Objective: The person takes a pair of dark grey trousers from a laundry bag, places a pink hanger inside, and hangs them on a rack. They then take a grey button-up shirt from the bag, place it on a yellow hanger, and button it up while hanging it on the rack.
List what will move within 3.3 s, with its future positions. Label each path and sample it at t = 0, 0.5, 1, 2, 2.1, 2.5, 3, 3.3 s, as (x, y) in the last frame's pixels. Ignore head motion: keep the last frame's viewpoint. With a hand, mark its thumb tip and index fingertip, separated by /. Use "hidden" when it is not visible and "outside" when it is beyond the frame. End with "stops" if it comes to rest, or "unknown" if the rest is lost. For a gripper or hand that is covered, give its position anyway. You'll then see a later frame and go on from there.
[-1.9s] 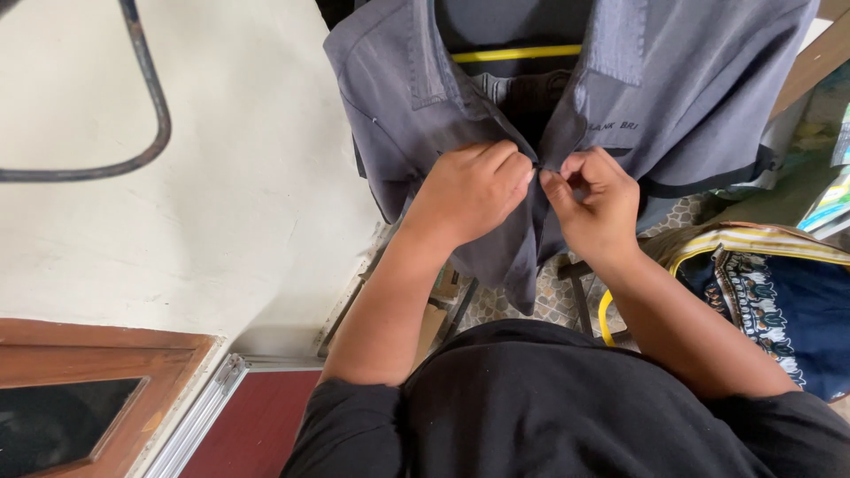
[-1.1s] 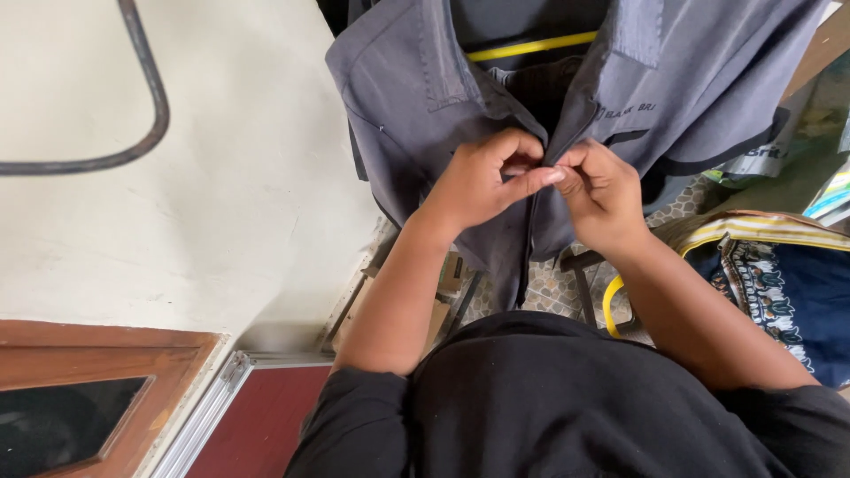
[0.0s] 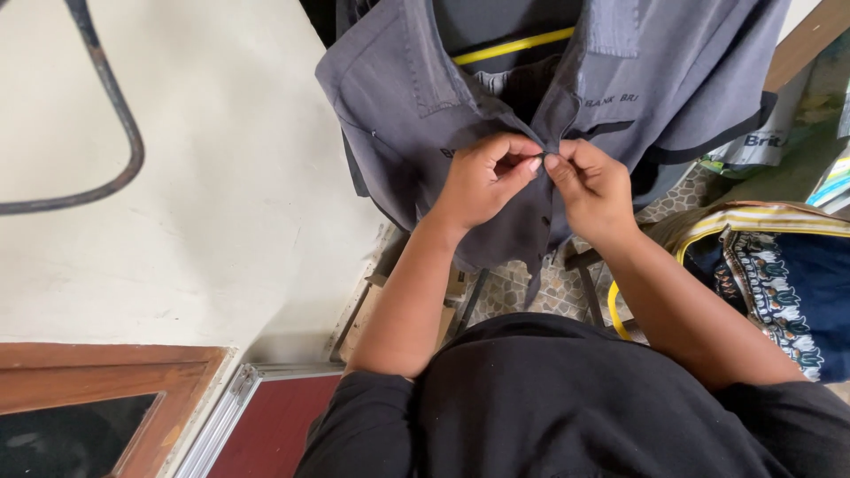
grey button-up shirt: (551, 122) (549, 130) (544, 132) (553, 121) (552, 117) (548, 109) (548, 103) (551, 95)
left hand: (537, 162)/(536, 149) (522, 165)/(525, 152) (519, 168)/(527, 163) (520, 160)/(564, 143) (527, 153)/(543, 148) (534, 139)/(518, 150) (534, 141)/(523, 143) (532, 132)/(524, 129)
right hand: (553, 157)/(550, 169) (551, 166)/(560, 179) (543, 170)/(549, 179) (542, 169)/(555, 165) (538, 166)/(550, 158) (549, 154)/(551, 143) (551, 146)/(557, 131) (544, 143)/(555, 124)

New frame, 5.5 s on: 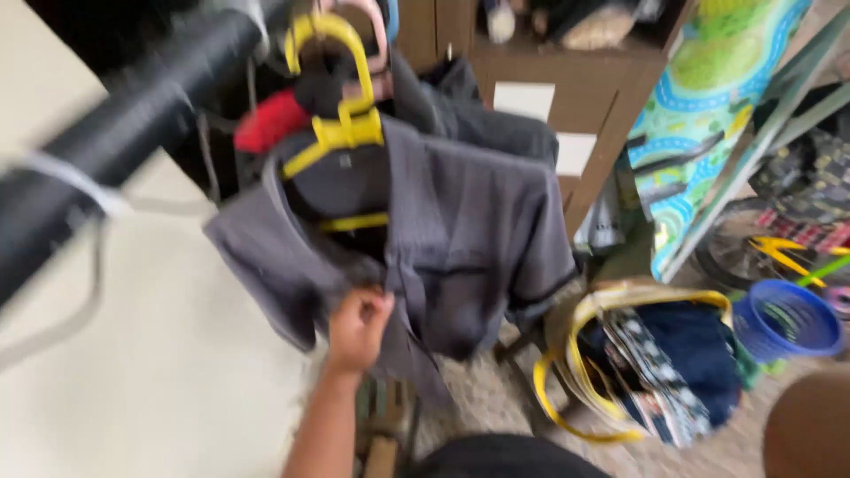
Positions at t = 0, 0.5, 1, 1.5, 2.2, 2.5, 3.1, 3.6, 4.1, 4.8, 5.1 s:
grey button-up shirt: (405, 266) (403, 270) (412, 263) (427, 272) (417, 267) (417, 268) (397, 268) (405, 276) stops
left hand: (387, 302)/(381, 307) (386, 294)/(380, 302) (396, 292)/(390, 290) (414, 304)/(402, 287) (435, 355)/(412, 336) (413, 348)/(408, 343) (317, 351)/(320, 357) (420, 365)/(427, 364) (415, 353)/(418, 375) (403, 350)/(412, 375) (400, 347)/(411, 375)

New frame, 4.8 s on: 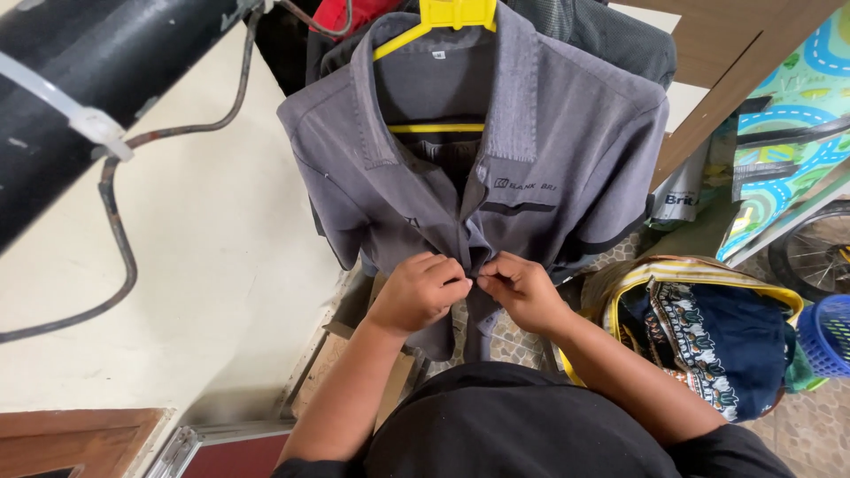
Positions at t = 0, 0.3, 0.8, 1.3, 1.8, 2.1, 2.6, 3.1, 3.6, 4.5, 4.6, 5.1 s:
grey button-up shirt: (470, 202) (471, 200) (479, 199) (483, 199) (484, 197) (484, 196) (484, 195) (479, 194) (474, 195) (471, 199) (472, 202) (478, 245)
left hand: (452, 269)/(455, 294) (449, 266)/(455, 294) (467, 267)/(456, 293) (487, 261)/(504, 260) (492, 252)/(481, 271) (490, 251)/(475, 275) (501, 258)/(482, 276) (479, 257)/(482, 272) (463, 270)/(467, 272) (428, 320)/(425, 327) (431, 327)/(423, 339) (409, 343)/(429, 332)
right hand: (483, 278)/(480, 280) (486, 276)/(489, 279) (487, 285)/(493, 279) (491, 284)/(506, 280) (501, 275)/(508, 262) (512, 269)/(516, 262) (521, 269)/(518, 266) (498, 267)/(498, 261) (475, 297)/(486, 278) (495, 318)/(501, 318) (499, 326)/(506, 326) (556, 361)/(563, 365)

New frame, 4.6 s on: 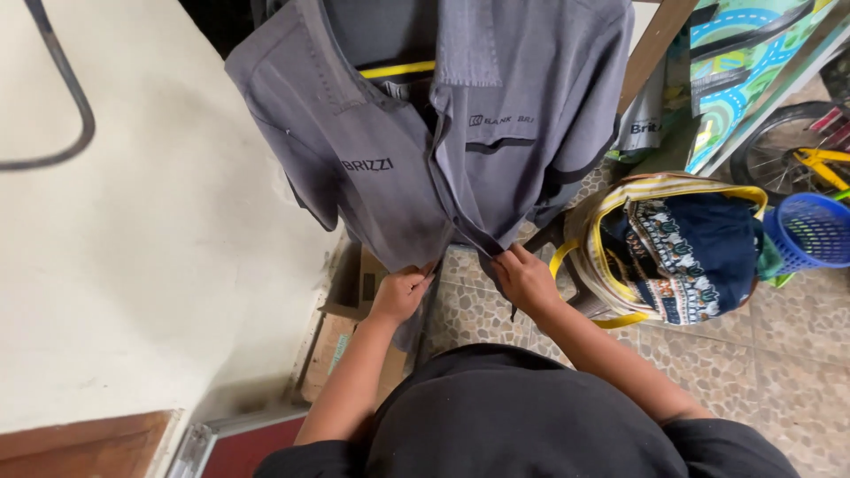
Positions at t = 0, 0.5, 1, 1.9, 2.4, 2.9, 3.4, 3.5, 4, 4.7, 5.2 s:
grey button-up shirt: (445, 146) (459, 175) (472, 205) (464, 201) (464, 188) (463, 174) (465, 172) (465, 170) (464, 171) (469, 177) (466, 165)
left hand: (425, 277)/(420, 290) (407, 280)/(425, 265) (531, 338)/(538, 336) (515, 323)/(504, 343) (513, 307)/(502, 330) (513, 282)/(509, 301) (535, 276)/(525, 296) (535, 279)/(524, 301) (535, 273)/(535, 276) (525, 273)/(509, 303) (520, 258)/(511, 289)
right hand: (491, 263)/(498, 261) (550, 280)/(557, 283) (527, 304)/(535, 301) (522, 310)/(526, 307) (512, 307)/(522, 296) (527, 299)/(529, 290) (547, 279)/(547, 271) (548, 280)/(553, 277) (550, 285)/(542, 281) (549, 282)/(529, 273) (530, 291)/(539, 273)

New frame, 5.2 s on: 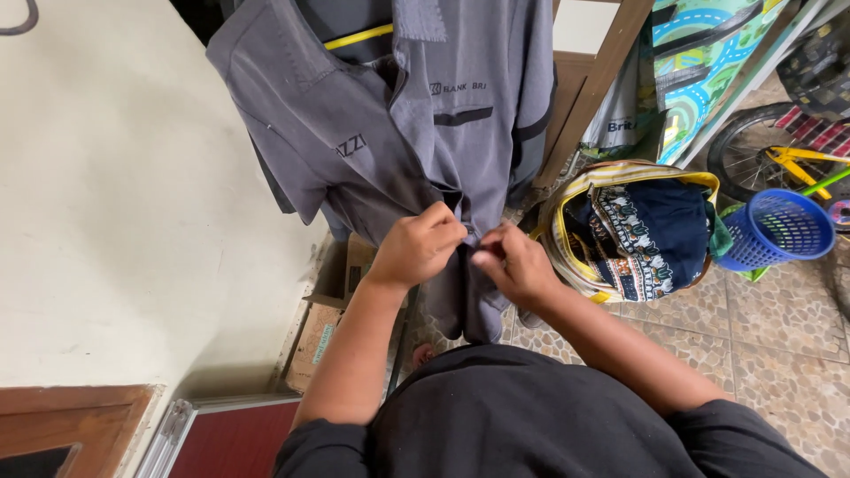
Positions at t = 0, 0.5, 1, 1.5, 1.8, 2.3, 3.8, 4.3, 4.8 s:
left hand: (457, 219)/(448, 248) (437, 255)/(431, 234) (382, 269)/(390, 263) (393, 262)/(408, 257) (455, 276)/(469, 282) (462, 277)/(462, 290) (468, 262)/(470, 273) (460, 259)/(464, 267) (455, 257)/(450, 274)
right hand: (476, 258)/(485, 241) (484, 247)/(483, 253) (521, 277)/(525, 266) (525, 260)/(529, 259) (501, 263)/(502, 266) (484, 264)/(484, 267) (491, 273)/(498, 275) (483, 265)/(475, 264) (467, 264)/(465, 265)

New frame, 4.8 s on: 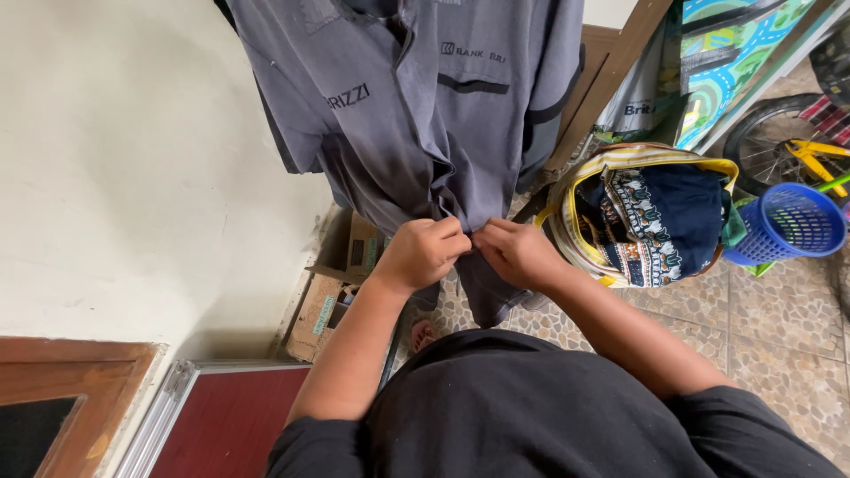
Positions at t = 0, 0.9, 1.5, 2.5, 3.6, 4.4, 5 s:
grey button-up shirt: (414, 109) (391, 45) (396, 53) (404, 41) (398, 59) (404, 48) (399, 64)
left hand: (465, 234)/(459, 252) (312, 43)/(305, 31) outside outside (261, 97)/(242, 95) (422, 156)/(412, 171) (391, 186)/(381, 174)
right hand: (476, 243)/(474, 244) (464, 67)/(470, 59) outside outside (531, 41)/(558, 13) (375, 71)/(388, 68) (395, 45)/(392, 26)

